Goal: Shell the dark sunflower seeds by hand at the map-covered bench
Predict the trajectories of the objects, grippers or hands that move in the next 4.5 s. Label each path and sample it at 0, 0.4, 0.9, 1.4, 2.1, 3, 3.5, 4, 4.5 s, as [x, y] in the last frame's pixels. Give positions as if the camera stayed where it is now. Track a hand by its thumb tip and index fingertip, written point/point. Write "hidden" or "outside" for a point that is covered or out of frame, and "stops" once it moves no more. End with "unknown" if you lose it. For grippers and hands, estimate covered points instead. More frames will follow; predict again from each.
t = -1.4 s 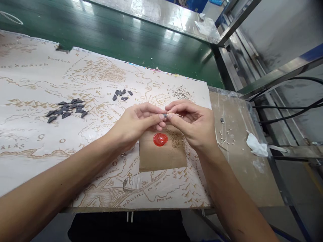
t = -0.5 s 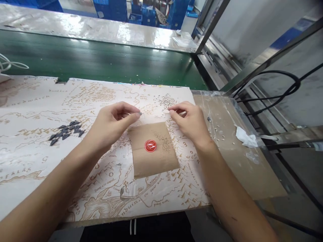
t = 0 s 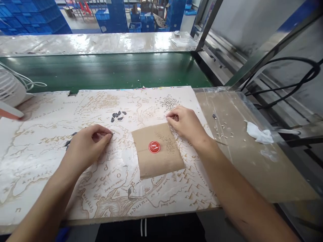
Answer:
dark seed-shaped piece: [112, 134] [106, 134] [99, 135] stops
left hand: [113, 134]/[111, 134] [118, 131]/[116, 128] [152, 125]/[156, 128] [151, 128]/[150, 129] [121, 120]/[122, 117] [124, 124]/[127, 124] [121, 129]/[126, 126] [139, 125]/[145, 120] [147, 129]/[147, 121]
right hand: [168, 118]/[164, 121] [163, 116]/[162, 118] [150, 125]/[153, 128] [149, 129]/[151, 127] [152, 128]/[154, 130] [158, 143]/[163, 147] [158, 144]/[163, 148] [161, 135]/[162, 138] [153, 125]/[156, 127]

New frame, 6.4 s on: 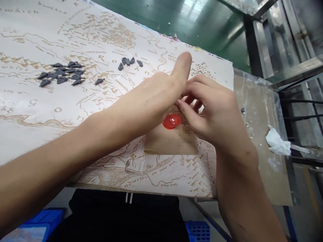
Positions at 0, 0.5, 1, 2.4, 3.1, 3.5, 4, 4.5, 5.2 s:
dark seed-shaped piece: hidden [174, 93] [183, 95] [182, 101] [186, 94] [193, 94] [193, 92] [190, 93] [192, 90]
right hand: [174, 102]/[174, 105] [188, 86]/[192, 92] [187, 88]/[189, 92] [180, 99]/[182, 102] [206, 77]/[203, 80] [195, 90]/[193, 89] [194, 90]/[194, 95] [191, 90]/[190, 95] [194, 85]/[192, 91]

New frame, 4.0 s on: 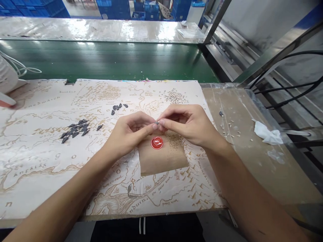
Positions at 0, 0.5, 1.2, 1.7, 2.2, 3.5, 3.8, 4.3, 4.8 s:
dark seed-shaped piece: [158, 123] [156, 124] [157, 122] [115, 118] [94, 125] hidden hidden hidden hidden
left hand: [162, 128]/[158, 125] [161, 129]/[157, 127] [163, 126]/[159, 125] [114, 119]/[112, 122] [93, 125]/[90, 125] [169, 117]/[161, 120] [159, 114]/[150, 124] [124, 108]/[127, 109] [127, 114]/[128, 112]
right hand: [155, 124]/[158, 125] [153, 124]/[157, 125] [155, 121]/[157, 122] [172, 111]/[167, 113] [170, 113]/[167, 117] [160, 115]/[162, 115] [159, 117]/[164, 117] [161, 145]/[160, 148] [162, 144]/[163, 149]

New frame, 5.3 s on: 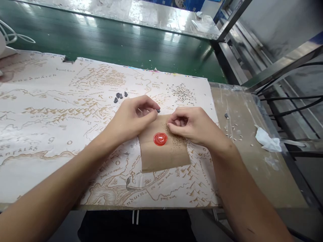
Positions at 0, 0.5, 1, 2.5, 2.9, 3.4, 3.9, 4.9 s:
dark seed-shaped piece: [158, 111] [167, 114] [167, 112] [167, 111] [140, 109] [121, 123] hidden hidden
left hand: [155, 114]/[159, 112] [172, 114]/[171, 114] [177, 112]/[172, 114] [174, 112]/[169, 112] [140, 111]/[138, 113] [122, 122]/[118, 119] [189, 105]/[185, 110] [177, 111]/[168, 121]
right hand: [172, 126]/[171, 129] [172, 108]/[175, 111] [168, 111]/[172, 113] [171, 105]/[171, 108] [187, 106]/[181, 104] [182, 106]/[178, 109] [184, 97]/[187, 101] [171, 109]/[182, 103]

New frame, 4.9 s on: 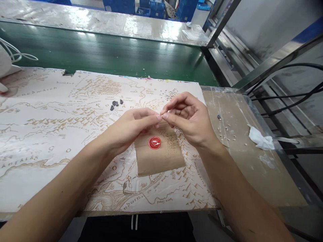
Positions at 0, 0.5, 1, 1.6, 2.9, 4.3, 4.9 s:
dark seed-shaped piece: [112, 108] [114, 108] [116, 109] [156, 114] [154, 118] [146, 116] [152, 122]
left hand: [166, 116]/[160, 125] [116, 104]/[113, 104] [118, 113]/[114, 113] [159, 117]/[155, 115] [159, 124]/[152, 117] [150, 118]/[142, 117] [157, 124]/[150, 122]
right hand: [160, 115]/[171, 108] [161, 114]/[176, 107] [162, 113]/[175, 107] [161, 111]/[174, 107] [155, 116]/[171, 111] [162, 132]/[168, 132] [157, 114]/[173, 110]

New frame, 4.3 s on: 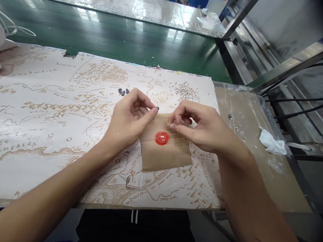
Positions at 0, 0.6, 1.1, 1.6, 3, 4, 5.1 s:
dark seed-shaped piece: [157, 108] [165, 115] [165, 114] [165, 114] [113, 103] hidden hidden
dark seed-shaped piece: [127, 91] [127, 91] [127, 91] [127, 91] [127, 91] [129, 92] [150, 104]
left hand: [160, 111]/[151, 109] [168, 118]/[160, 115] [171, 117]/[158, 115] [169, 117]/[157, 115] [111, 107]/[110, 102] [126, 97]/[128, 92] [148, 110]/[153, 103]
right hand: [172, 127]/[180, 128] [170, 106]/[188, 104] [164, 109]/[183, 109] [162, 112]/[182, 110] [184, 105]/[180, 102] [176, 106]/[179, 101] [172, 107]/[177, 98]

